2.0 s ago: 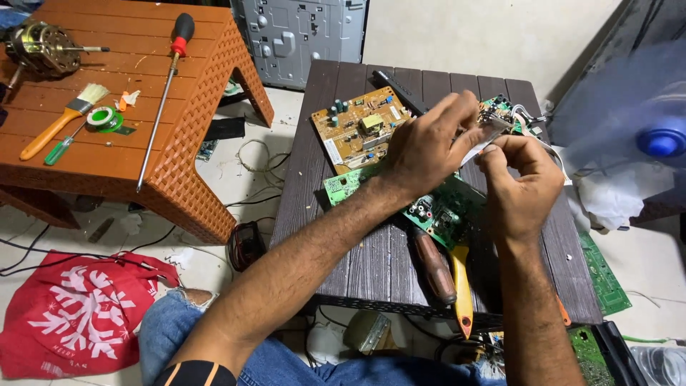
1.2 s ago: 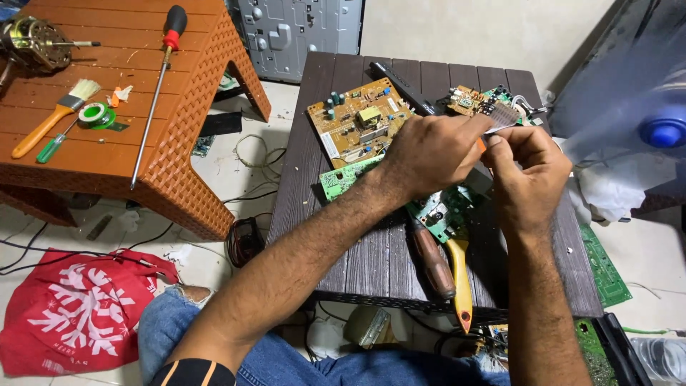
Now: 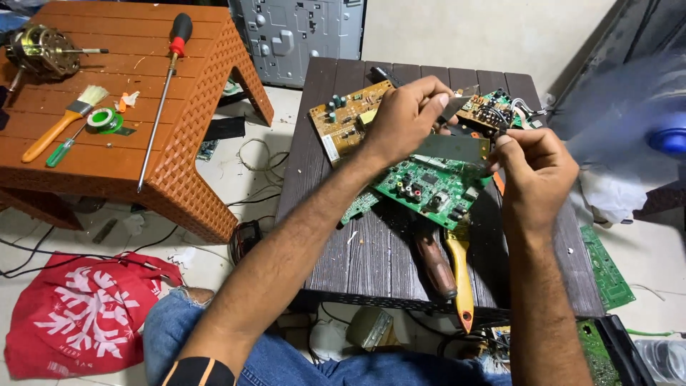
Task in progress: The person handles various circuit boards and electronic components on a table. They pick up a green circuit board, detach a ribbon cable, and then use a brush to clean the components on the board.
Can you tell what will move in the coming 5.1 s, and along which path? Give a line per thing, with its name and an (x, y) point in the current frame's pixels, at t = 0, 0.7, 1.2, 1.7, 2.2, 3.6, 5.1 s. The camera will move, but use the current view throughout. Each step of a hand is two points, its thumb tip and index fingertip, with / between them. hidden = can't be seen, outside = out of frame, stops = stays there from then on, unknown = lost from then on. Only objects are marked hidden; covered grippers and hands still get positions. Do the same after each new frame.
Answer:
green main circuit board with AV jacks: (434, 186) (426, 197) (424, 191) (429, 182) (434, 174) (439, 161) (435, 164)
white flat ribbon cable: (456, 105) (464, 105) (475, 100) (521, 98) (520, 85) (551, 90) (541, 90)
grey strip board with gold end: (450, 148) (441, 162) (442, 143) (466, 122) (462, 111) (487, 100) (487, 94)
left hand: (447, 98)/(452, 105) (459, 118)/(459, 97) (455, 102)/(447, 91) (431, 122)/(417, 85) (421, 141)/(428, 105) (433, 138)/(434, 99) (416, 127)/(417, 117)
right hand: (502, 138)/(503, 140) (449, 155)/(451, 145) (456, 154)/(457, 143) (480, 138)/(482, 133) (478, 121)/(478, 115) (502, 120)/(513, 109) (497, 114)/(505, 112)

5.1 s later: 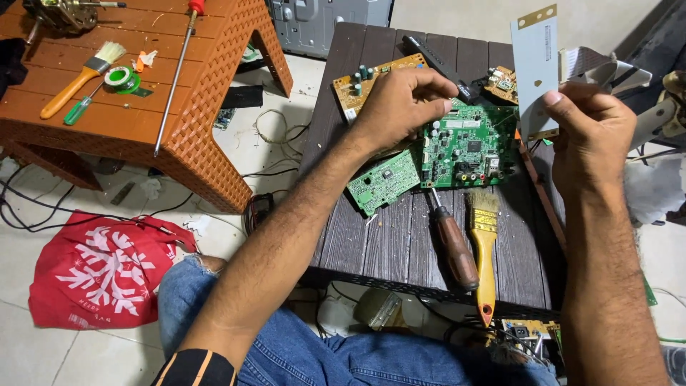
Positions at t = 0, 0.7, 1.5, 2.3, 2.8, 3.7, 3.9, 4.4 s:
green main circuit board with AV jacks: (468, 147) (469, 149) (473, 151) (466, 144) (463, 136) (465, 123) (464, 122) (457, 131)
white flat ribbon cable: (601, 70) (602, 74) (606, 73) (586, 72) (519, 75) (538, 63) (532, 66) (519, 58)
grey strip board with gold end: (536, 72) (536, 74) (536, 77) (536, 77) (505, 76) (519, 61) (515, 67) (507, 85)
left hand: (451, 105)/(453, 93) (447, 114)/(453, 107) (449, 111)/(459, 102) (454, 96)/(451, 90) (447, 82)/(445, 80) (442, 80)/(436, 59) (439, 79)/(439, 61) (446, 77)/(440, 93)
right hand: (545, 95)/(554, 94) (544, 95)/(556, 96) (544, 96)/(556, 100) (549, 96)/(554, 96) (561, 90)/(506, 96) (557, 84)/(535, 86) (572, 82)/(541, 93) (495, 119)/(510, 105)

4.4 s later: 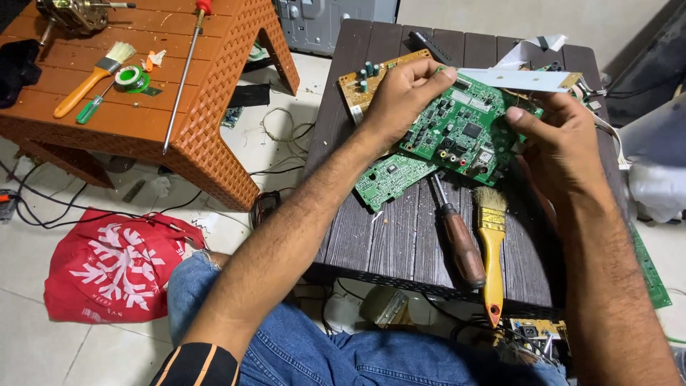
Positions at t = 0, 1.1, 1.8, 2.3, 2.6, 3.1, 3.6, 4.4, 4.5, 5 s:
green main circuit board with AV jacks: (465, 128) (466, 129) (461, 129) (466, 124) (475, 116) (467, 115) (467, 113) (466, 115) stops
grey strip board with gold end: (517, 79) (526, 79) (522, 87) (526, 82) (537, 77) (532, 86) (531, 84) (530, 84) stops
left hand: (454, 72)/(448, 88) (454, 81)/(460, 74) (444, 72)/(452, 74) (432, 57)/(433, 52) (450, 73)/(451, 67) (441, 66)/(444, 62) (438, 65)/(441, 60) (437, 67)/(441, 63) stops
right hand: (504, 115)/(520, 100) (507, 111)/(514, 89) (503, 117)/(503, 99) (502, 112)/(529, 129) (515, 104)/(515, 107) (539, 92)/(537, 111) (545, 103)/(535, 119) (536, 95)/(533, 109) (565, 80)/(517, 98) (582, 82)/(510, 95)

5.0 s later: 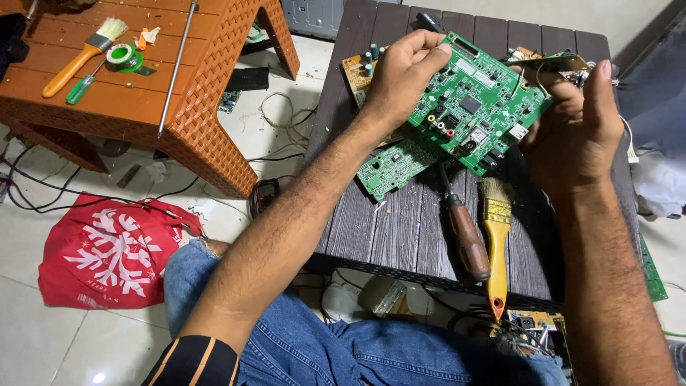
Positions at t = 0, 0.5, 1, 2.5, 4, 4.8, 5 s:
green main circuit board with AV jacks: (476, 103) (478, 103) (476, 88) (511, 68) (517, 59) (519, 64) (522, 59)
grey strip board with gold end: (544, 61) (550, 62) (551, 43) (589, 26) (594, 22) (595, 23) (603, 20)
left hand: (447, 51)/(451, 48) (449, 50)/(449, 39) (441, 39)/(439, 18) (485, 123)/(482, 2) (465, 72)/(457, 36) (456, 73)/(448, 50) (457, 73)/(453, 43)
right hand: (605, 63)/(525, 78) (587, 67)/(552, 91) (518, 105)/(511, 94) (568, 75)/(577, 106) (579, 69)/(561, 61) (588, 68)/(553, 51) (584, 74)/(571, 63)

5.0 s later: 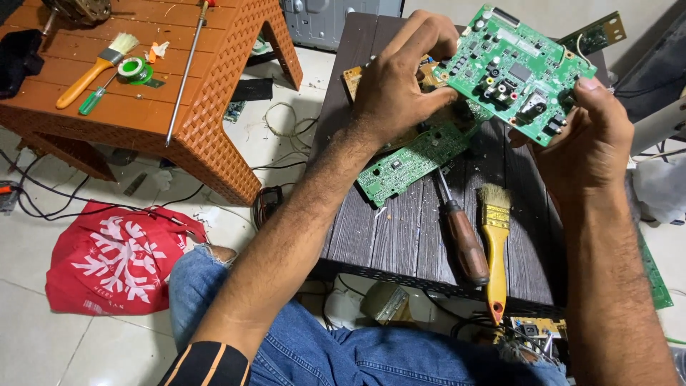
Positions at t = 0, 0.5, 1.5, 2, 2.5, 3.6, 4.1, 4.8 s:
green main circuit board with AV jacks: (514, 73) (509, 82) (453, 26) (459, 37) (464, 51) (509, 150) (489, 160) (489, 160)
grey strip board with gold end: (590, 36) (584, 41) (522, 13) (520, 26) (545, 35) hidden (439, 125) (439, 125)
narrow green and brown circuit board: (415, 160) (415, 160) (415, 160) (415, 160) (415, 160) (415, 160) (418, 170) (365, 155)
left hand: (453, 86)/(448, 58) (435, 93)/(472, 63) (409, 29)/(419, 19) (418, 39)/(413, 17) (418, 50)/(399, 26) (482, 140)/(509, 128) (408, 187)/(417, 143) (346, 142)/(375, 141)
right hand: (574, 86)/(562, 76) (562, 89)/(585, 118) (551, 89)/(512, 84) (530, 102)/(510, 95) outside (392, 319)/(393, 310) (384, 320)/(388, 313) (435, 331)/(429, 330)

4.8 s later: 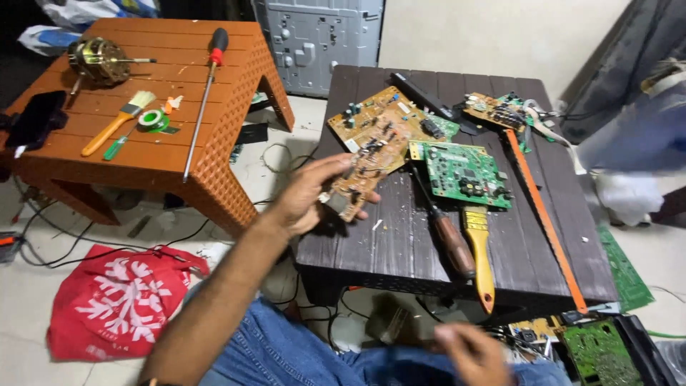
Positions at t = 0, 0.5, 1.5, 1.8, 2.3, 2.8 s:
narrow green and brown circuit board: (368, 169) (375, 176) (338, 171) (347, 173) stops
yellow-handled paintbrush with red tip: (480, 252) (478, 241) (470, 248) (466, 251) (411, 250) (433, 225)
left hand: (350, 163)/(373, 162) (365, 188)/(378, 172) (338, 174)/(377, 175) (339, 171)/(388, 180) (340, 175)/(378, 194) (366, 198)/(368, 178)
right hand: (440, 332)/(434, 333) (466, 296)/(483, 269) unknown

